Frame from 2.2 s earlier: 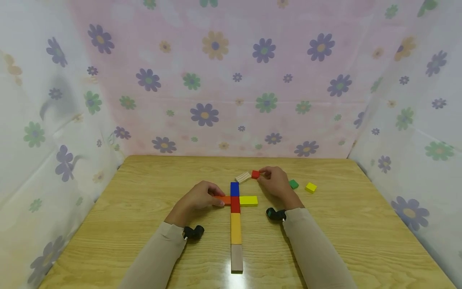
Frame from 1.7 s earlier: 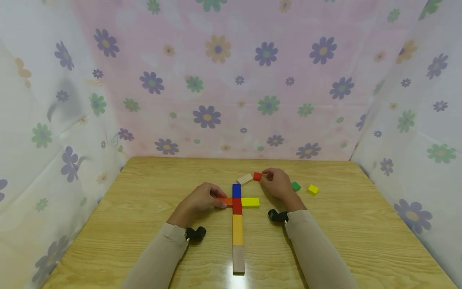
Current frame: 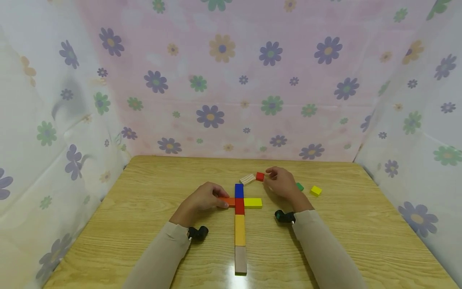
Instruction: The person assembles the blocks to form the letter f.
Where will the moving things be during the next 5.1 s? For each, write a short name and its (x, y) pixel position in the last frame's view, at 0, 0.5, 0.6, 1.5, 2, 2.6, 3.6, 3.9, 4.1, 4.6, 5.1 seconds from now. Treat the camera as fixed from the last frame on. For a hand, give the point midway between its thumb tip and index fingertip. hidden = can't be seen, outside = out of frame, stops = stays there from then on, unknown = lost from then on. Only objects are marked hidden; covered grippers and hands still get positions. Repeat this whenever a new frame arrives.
right hand: (269, 176) (274, 175) (276, 175) (302, 178) (303, 184) (303, 187) (301, 188) stops

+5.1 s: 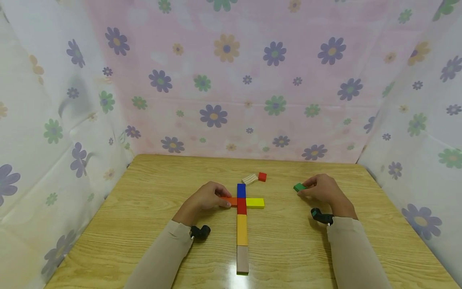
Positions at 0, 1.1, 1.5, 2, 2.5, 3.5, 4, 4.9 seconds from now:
small green block: (299, 187) (294, 183) (288, 183) (282, 182) (277, 183) (273, 182) stops
right hand: (304, 191) (300, 185) (293, 185) (288, 184) (283, 185) (282, 185) stops

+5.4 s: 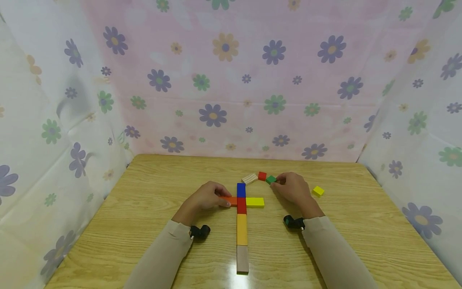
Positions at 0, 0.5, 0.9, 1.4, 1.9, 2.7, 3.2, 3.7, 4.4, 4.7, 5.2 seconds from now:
small yellow block: (318, 191) (318, 191) (318, 191) (318, 191) (318, 191) (318, 191) (317, 191) (318, 191) (319, 192) (317, 193) (308, 188)
right hand: (279, 183) (278, 183) (279, 183) (279, 182) (289, 180) (316, 179) (325, 186) (323, 192) (321, 193) (320, 193) (311, 189)

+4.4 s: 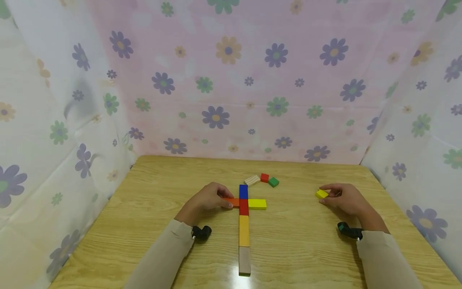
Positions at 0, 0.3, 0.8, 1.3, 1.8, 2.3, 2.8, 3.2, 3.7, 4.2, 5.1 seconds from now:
small yellow block: (322, 194) (320, 194) (311, 190) (301, 189) (292, 187) (284, 188) (281, 189) stops
right hand: (324, 195) (323, 195) (314, 191) (304, 190) (294, 189) (287, 190) (284, 191) stops

